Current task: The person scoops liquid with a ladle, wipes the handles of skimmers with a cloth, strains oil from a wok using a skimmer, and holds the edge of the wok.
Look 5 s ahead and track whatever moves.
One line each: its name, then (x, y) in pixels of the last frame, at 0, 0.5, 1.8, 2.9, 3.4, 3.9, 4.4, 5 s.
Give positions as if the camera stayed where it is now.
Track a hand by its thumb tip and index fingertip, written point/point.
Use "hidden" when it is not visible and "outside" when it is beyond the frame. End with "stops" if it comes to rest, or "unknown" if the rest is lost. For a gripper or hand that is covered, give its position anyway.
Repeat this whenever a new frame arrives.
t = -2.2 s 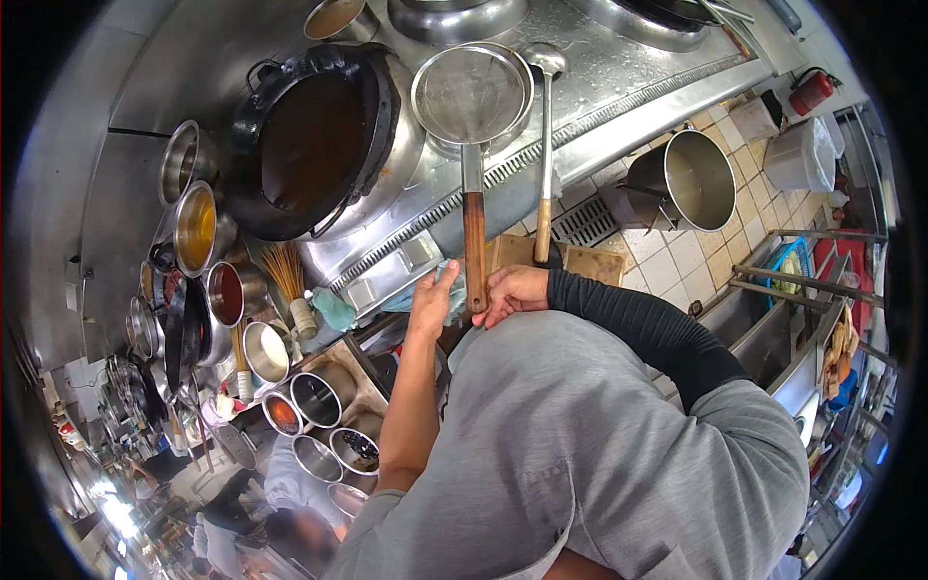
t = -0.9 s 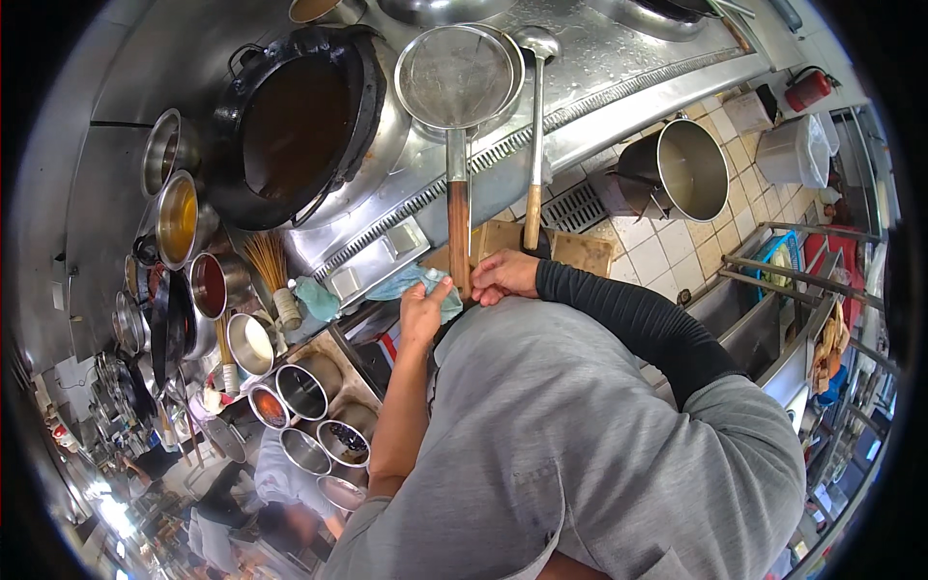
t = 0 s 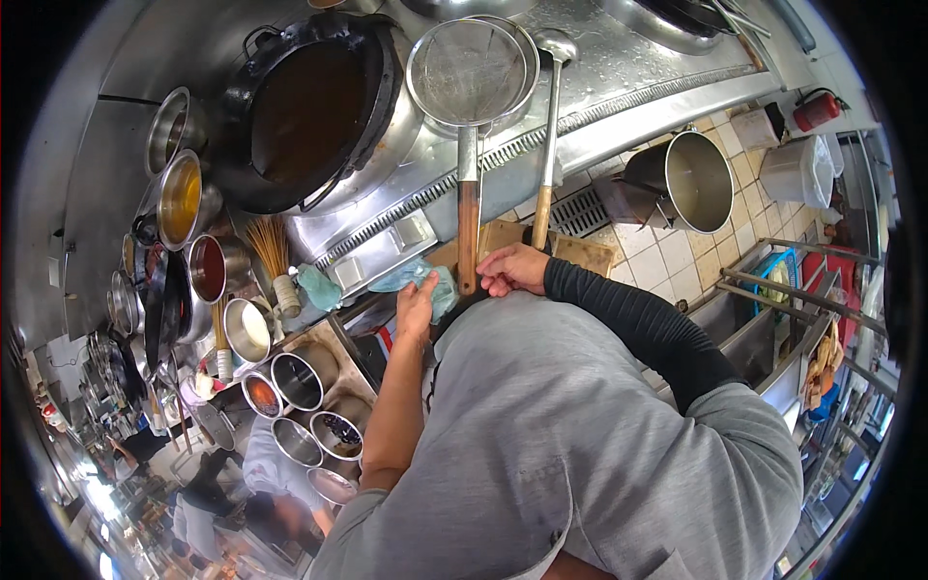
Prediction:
mesh skimmer with steel wire handle: (477, 104) (477, 103) outside (470, 91) (480, 92) (472, 93) stops
light blue cloth: (434, 287) (448, 273) (452, 301) (430, 253) (491, 232) (480, 183) (429, 255) (399, 247)
left hand: (434, 272)/(434, 281) (487, 279)/(462, 259) (467, 268)/(452, 250) (436, 252)/(421, 222) (487, 233)/(488, 225) (481, 185)/(474, 181) (425, 251)/(429, 246) (402, 236)/(398, 228)
right hand: (487, 271)/(481, 271) (483, 254)/(480, 252) (614, 98)/(609, 92) (493, 271)/(481, 270) (477, 275)/(474, 275) (480, 285)/(480, 286) (508, 257)/(524, 259) (462, 270)/(479, 280)

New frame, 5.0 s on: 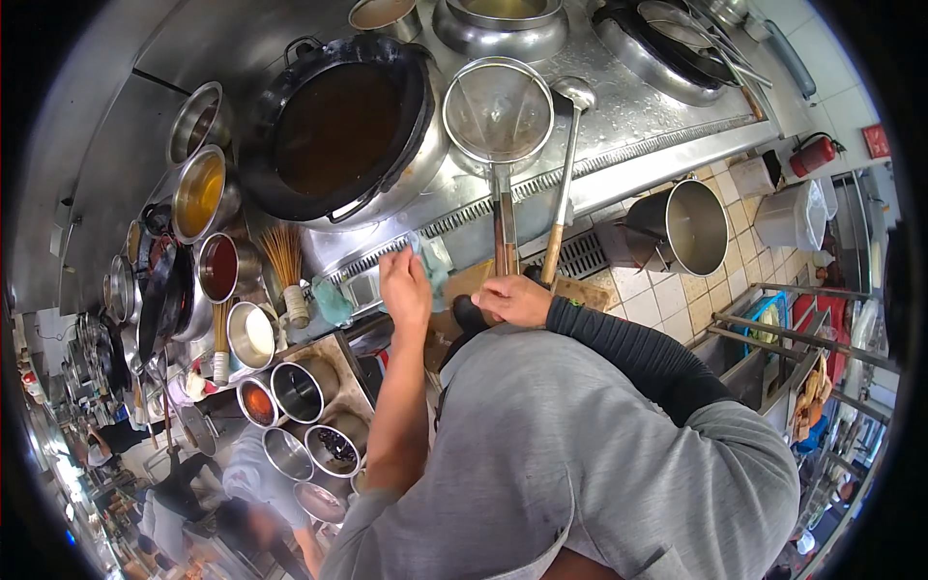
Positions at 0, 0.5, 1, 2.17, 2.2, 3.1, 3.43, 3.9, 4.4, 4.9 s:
mesh skimmer with steel wire handle: (499, 128) (499, 128) (499, 128) (501, 125) (495, 123) (484, 34) (508, 121) (506, 128) stops
light blue cloth: (431, 265) (456, 301) (431, 291) stops
left hand: (421, 260)/(418, 252) (446, 303)/(445, 302) (412, 347)/(406, 340) (493, 270)/(501, 263) (488, 265)/(495, 260) (490, 178)/(497, 177) (504, 254)/(514, 253) (507, 290)/(509, 276) (511, 302)/(512, 301) (520, 309)/(519, 314)
right hand: (478, 297)/(492, 307) (557, 277)/(558, 281) (596, 313)/(595, 318) (597, 337)/(597, 333) (596, 335)/(596, 330) (589, 345)/(590, 347) (589, 317)/(591, 319) (588, 325)/(588, 326) (594, 304)/(596, 305) (523, 297)/(527, 310)

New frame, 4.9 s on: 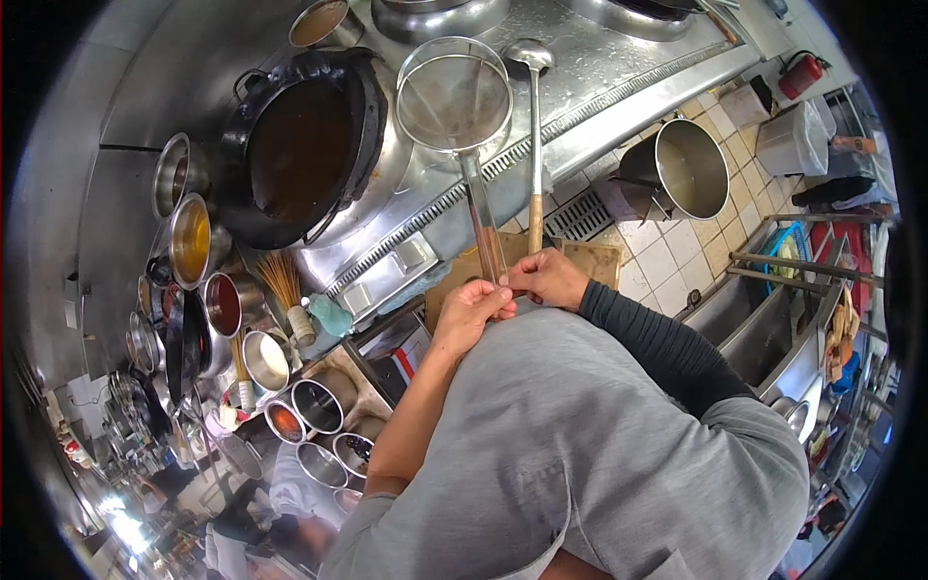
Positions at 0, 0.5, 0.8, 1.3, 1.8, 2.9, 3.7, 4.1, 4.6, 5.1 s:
light blue cloth: (415, 289) (415, 289) (415, 289) (415, 289) (415, 289) (415, 289) (457, 304) (481, 273) (480, 255) (461, 255)
left hand: (505, 292)/(506, 296) (497, 294)/(498, 301) (496, 292)/(497, 299) (500, 296)/(498, 299) (499, 296)/(495, 301) (415, 303)/(414, 306) (442, 305)/(446, 288) (485, 267)/(467, 249) (474, 246)/(457, 241) (447, 255)/(451, 253)
right hand: (504, 279)/(513, 292) (489, 250)/(494, 259) (490, 234)/(493, 247) (481, 276)/(495, 277) (476, 249)/(487, 254) (552, 231)/(531, 256) (493, 283)/(494, 291) (485, 291)/(486, 298) (485, 288)/(489, 294) (474, 292)/(478, 301)

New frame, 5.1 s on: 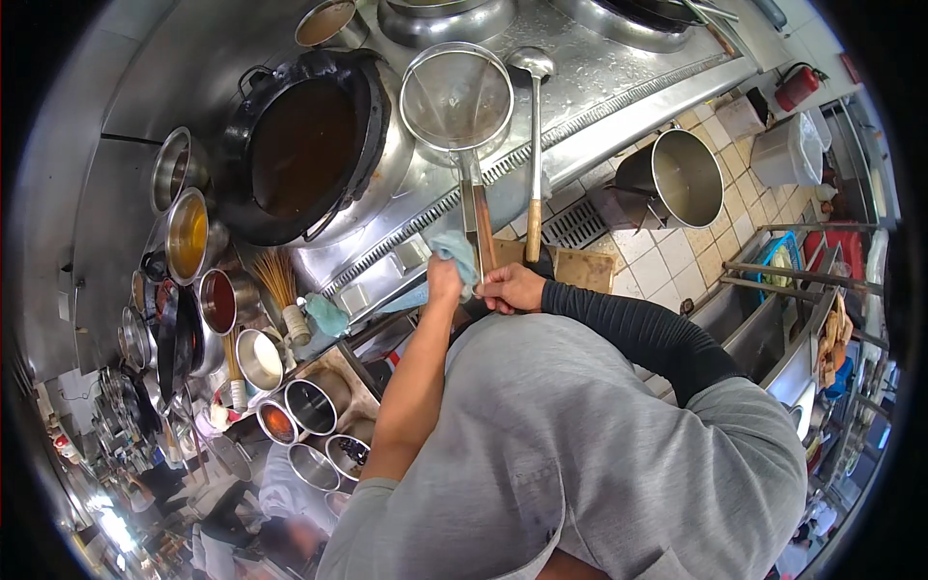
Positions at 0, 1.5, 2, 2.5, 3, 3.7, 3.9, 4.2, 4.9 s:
mesh skimmer with steel wire handle: (458, 115) (450, 111) (440, 116) (447, 113) (450, 113) (452, 111) (469, 86) (475, 41) (479, 38)
light blue cloth: (457, 258) (461, 259) (467, 241) (433, 273) (464, 263) (426, 317) (427, 313) stops
left hand: (442, 258)/(445, 257) (457, 259)/(447, 257) (464, 239)/(451, 253) (417, 262)/(434, 268) (465, 268)/(461, 267) (435, 325)/(427, 327) stops
right hand: (470, 296)/(474, 304) (481, 288)/(487, 299) (470, 293)/(472, 297) (476, 288)/(482, 293) (476, 285)/(483, 296) (489, 232)/(485, 236) (505, 227)/(501, 222) (519, 206)/(526, 187) (522, 214)/(530, 198)

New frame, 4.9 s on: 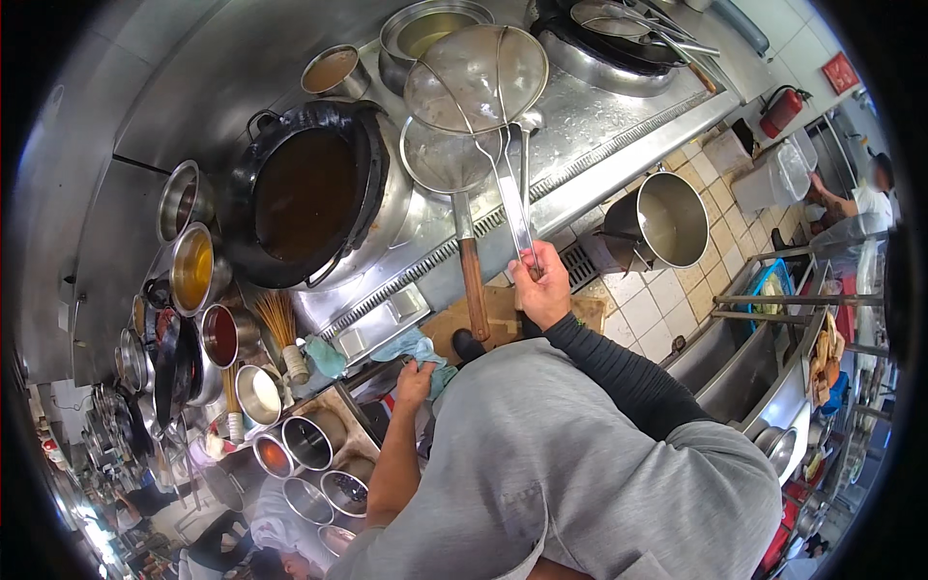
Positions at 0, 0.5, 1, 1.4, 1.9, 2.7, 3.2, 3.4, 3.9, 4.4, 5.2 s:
mesh skimmer with steel wire handle: (480, 99) (461, 141) (468, 163) (460, 159) (460, 159) (460, 159) (465, 159) (457, 105) (418, 50) (345, 96) (298, 166)
light blue cloth: (420, 352) (420, 350) (421, 354) (421, 352) (432, 348) (392, 349) hidden hidden hidden hidden hidden
left hand: (431, 362)/(425, 362) (433, 362)/(427, 362) (430, 366)/(424, 367) (420, 355)/(423, 356) (446, 360)/(441, 358) (431, 355)/(428, 353) (370, 313)/(356, 293) (340, 276)/(322, 256) (346, 264)/(342, 265) stops
right hand: (514, 266)/(522, 251) (503, 257)/(489, 262) (487, 280)/(489, 275) (507, 282)/(507, 279) (441, 355)/(447, 343) (509, 309)/(523, 304) (498, 263)/(487, 264) (482, 232)/(476, 224) (458, 187)/(454, 177) (420, 181)/(415, 163) (356, 220)/(354, 215)

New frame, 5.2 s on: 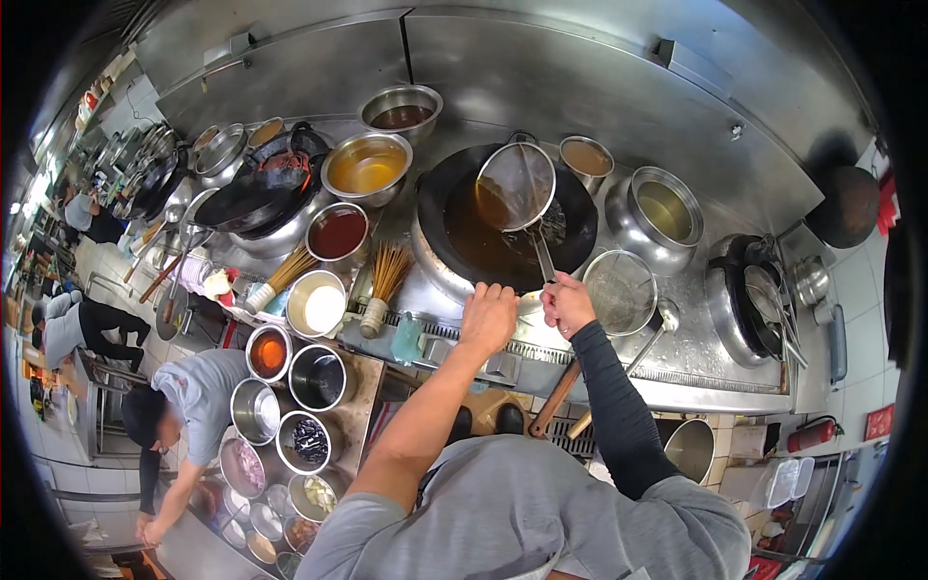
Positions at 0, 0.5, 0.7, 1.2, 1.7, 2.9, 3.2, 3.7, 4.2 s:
mesh skimmer with steel wire handle: (519, 199) (489, 212) (494, 225) (578, 210) (541, 241) (570, 212) (542, 220) (503, 211) (513, 229)
right hand: (548, 286)/(549, 282) (543, 313)/(545, 311) (557, 330)/(552, 320) (613, 319)/(613, 300) (595, 350)/(590, 333) (602, 312)/(603, 295) (575, 312)/(572, 301) (542, 294)/(545, 298) (576, 338)/(568, 329)

